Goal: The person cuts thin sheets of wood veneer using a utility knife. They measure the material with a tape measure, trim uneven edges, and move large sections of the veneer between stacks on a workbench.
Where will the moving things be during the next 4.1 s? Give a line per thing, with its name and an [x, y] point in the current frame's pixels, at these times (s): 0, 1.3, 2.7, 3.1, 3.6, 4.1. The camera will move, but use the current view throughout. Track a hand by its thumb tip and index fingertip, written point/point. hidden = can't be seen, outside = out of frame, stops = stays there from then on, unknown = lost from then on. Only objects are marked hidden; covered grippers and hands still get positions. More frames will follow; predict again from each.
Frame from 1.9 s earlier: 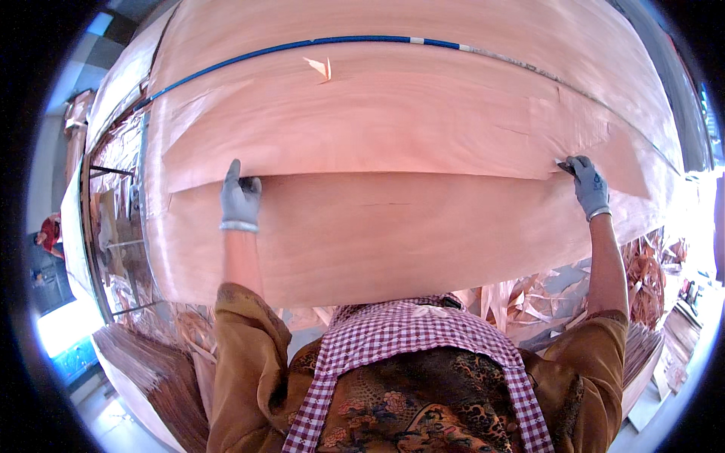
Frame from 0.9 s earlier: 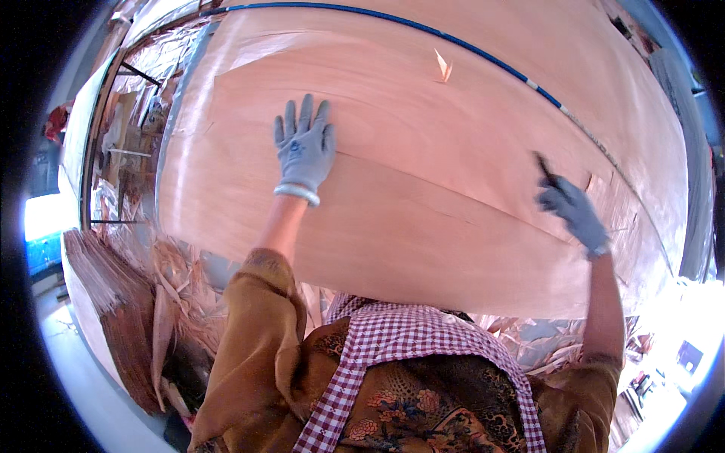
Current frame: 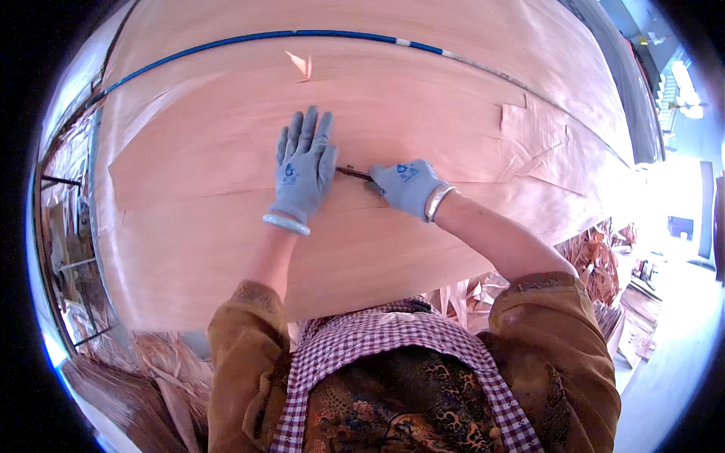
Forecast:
black utility knife: [356, 173] [323, 103] [504, 174] [495, 263] [490, 282] [363, 136]
irregular narrow veneer piece: [334, 130] [280, 135] [361, 132] [341, 128] [237, 133] [236, 127]
veneer offcut with thin tail: hidden hidden [525, 167] [498, 238] [450, 314] hidden
left hand: [330, 152]/[324, 120] [345, 154]/[345, 128] [339, 157]/[343, 131] [343, 153]/[346, 126] [358, 153]/[355, 124] [171, 133]/[155, 107]
right hand: [379, 186]/[382, 181] [347, 106]/[350, 100] [516, 183]/[515, 177] [506, 276]/[510, 275] [483, 285]/[482, 283] [367, 149]/[379, 148]

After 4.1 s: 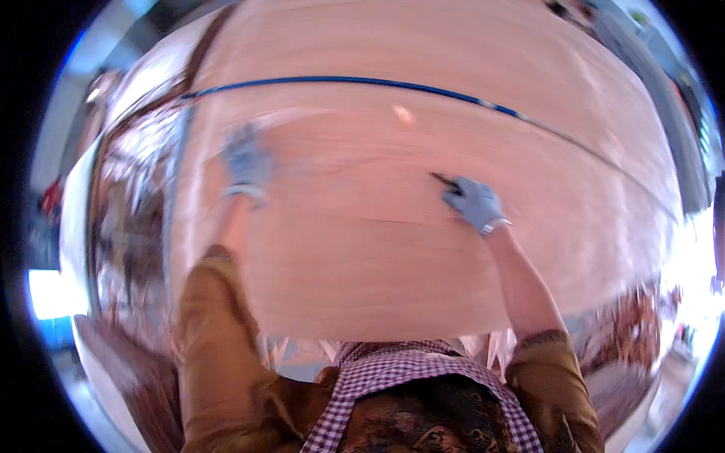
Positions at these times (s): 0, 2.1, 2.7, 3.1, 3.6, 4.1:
black utility knife: [445, 182] [190, 319] [130, 291] [119, 246] [142, 219] [163, 172]
irregular narrow veneer piece: [328, 159] [142, 339] [127, 324] [114, 266] [119, 207] [119, 141]
left hand: [265, 151]/[252, 124] [125, 374]/[122, 362] [129, 352]/[128, 348] [110, 291]/[110, 287] [103, 223]/[101, 212] [106, 139]/[104, 126]
right hand: [449, 194]/[458, 194] [196, 341]/[195, 316] [133, 308]/[128, 288] [118, 259]/[118, 246] [139, 230]/[144, 229] [157, 181]/[160, 181]

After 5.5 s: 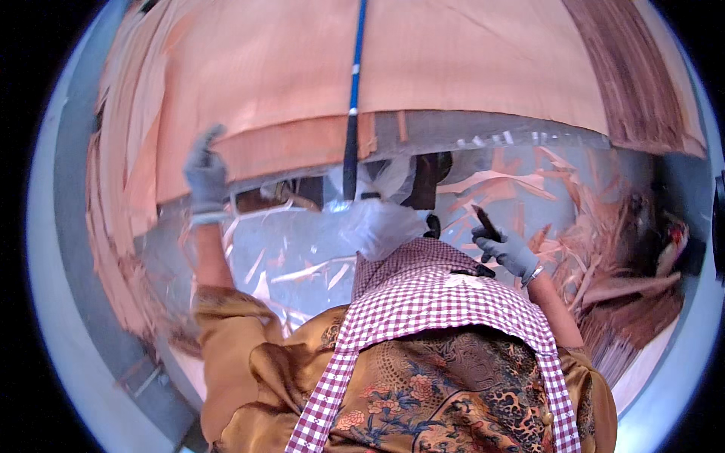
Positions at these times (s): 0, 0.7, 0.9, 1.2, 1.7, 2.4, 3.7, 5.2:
black utility knife: [487, 223] [482, 224] [447, 218] [397, 206] [517, 245] hidden hidden [636, 202]
white tape strip: hidden hidden hidden hidden [469, 257] [415, 271] [237, 239] [616, 163]
left hand: [217, 155]/[217, 134] [355, 188]/[357, 195] [348, 184]/[351, 193] [344, 190]/[347, 190] [446, 274]/[439, 228] [402, 284]/[401, 281] [214, 283]/[210, 280] [594, 119]/[595, 128]
right hand: [478, 244]/[475, 220] [474, 242]/[469, 244] [437, 233]/[427, 223] [397, 224]/[396, 213] [515, 270]/[507, 263] [443, 244]/[426, 241] [302, 208]/[302, 201] [633, 210]/[627, 206]

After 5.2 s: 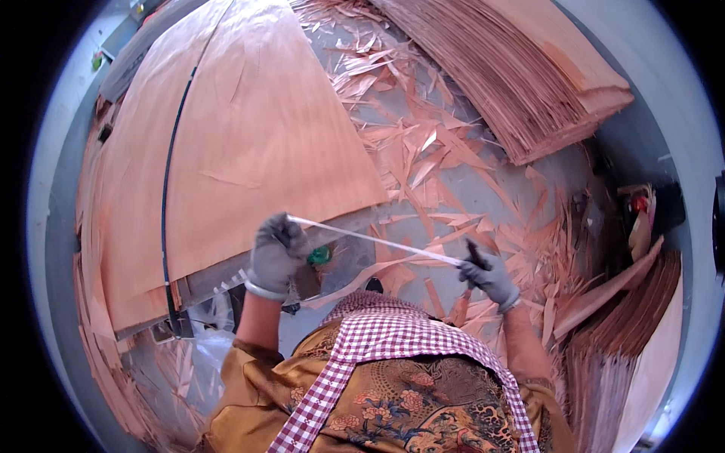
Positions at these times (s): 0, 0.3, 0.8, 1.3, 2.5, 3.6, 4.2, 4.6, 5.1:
black utility knife: [473, 254] [558, 206] [438, 95] [377, 39] [264, 43] [209, 97] [212, 63] [217, 68] [236, 40]
white tape strip: [374, 239] [430, 166] [430, 102] [366, 50] [278, 51] [254, 75] [256, 57] [264, 61] [274, 41]
left hand: [287, 221]/[293, 230] [305, 133]/[313, 135] [424, 95]/[431, 103] [351, 56]/[360, 57] [273, 63]/[261, 63] [234, 113]/[221, 116] [226, 101]/[216, 101] [224, 76]/[216, 75] [240, 49]/[234, 47]
right hand: [468, 268]/[463, 265] [551, 210]/[550, 212] [441, 103]/[427, 98] [380, 45]/[376, 48] [267, 42]/[269, 45] [220, 99]/[223, 99] [219, 70]/[222, 70] [226, 68]/[230, 68] [241, 44]/[242, 44]

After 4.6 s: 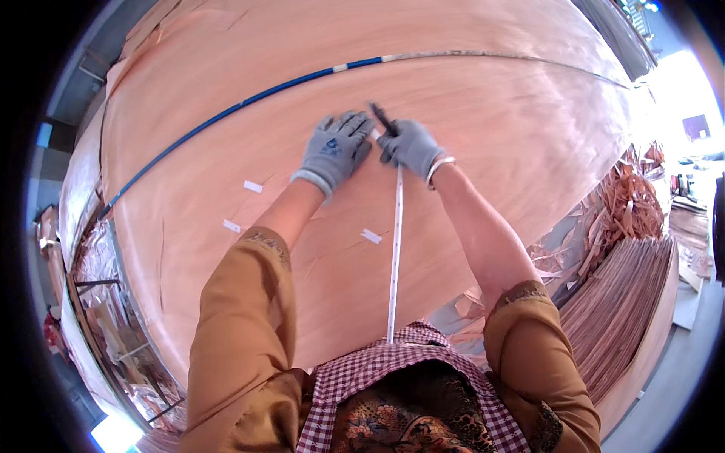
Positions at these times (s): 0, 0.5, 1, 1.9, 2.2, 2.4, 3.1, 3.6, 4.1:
black utility knife: [383, 120] [483, 126] [469, 157] [340, 191] [326, 198] [335, 210] [246, 370] [196, 429] [159, 361]
white tape strip: [398, 226] [467, 226] [470, 236] [391, 252] [386, 254] [386, 260] [269, 407] [202, 441] [148, 430]
left hand: [366, 144]/[370, 122] [447, 152]/[456, 132] [437, 148]/[444, 133] [315, 230]/[303, 208] [325, 238]/[314, 213] [325, 239]/[316, 214] [248, 379]/[261, 373] [199, 447]/[198, 443] [140, 444]/[139, 441]
right hand: [381, 142]/[388, 148] [471, 143]/[472, 145] [464, 177]/[459, 180] [347, 211]/[350, 211] [336, 217]/[343, 216] [342, 231]/[349, 231] [251, 385]/[241, 367] [205, 436]/[202, 431] [164, 371]/[159, 359]

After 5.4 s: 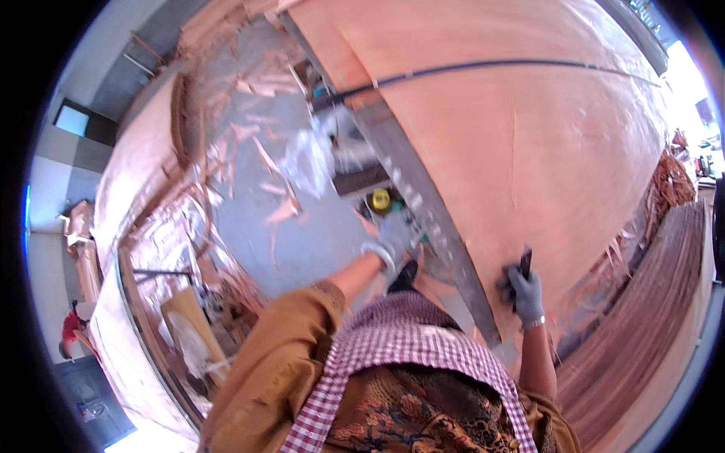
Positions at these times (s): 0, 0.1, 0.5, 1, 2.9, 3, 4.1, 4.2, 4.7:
black utility knife: [526, 264] [522, 265] [520, 265] [457, 211] [430, 341] [429, 342] hidden hidden [388, 334]
white tape strip: [417, 241] [422, 233] [401, 204] [401, 204] [401, 204] [401, 204] [401, 204] [401, 204] hidden
long blue rod: [510, 62] [510, 62] [510, 62] [519, 67] [582, 198] [583, 200] [367, 21] [398, 25] [419, 300]
large veneer sheet: [538, 130] [538, 130] [538, 130] [538, 130] [548, 119] [551, 121] [559, 142] [566, 150] [553, 149]
left hand: [416, 218]/[417, 215] [420, 221]/[418, 214] [402, 196]/[390, 191] [345, 120]/[344, 107] [420, 87]/[423, 85] [424, 100]/[428, 98] [446, 93]/[449, 88] [470, 96]/[473, 91] [395, 117]/[403, 117]
right hand: [512, 268]/[507, 270] [511, 270]/[506, 273] [509, 272]/[502, 268] [433, 218]/[431, 209] [423, 332]/[423, 330] [421, 330]/[421, 329] [320, 287]/[328, 284] [326, 286]/[333, 288] [377, 320]/[398, 321]

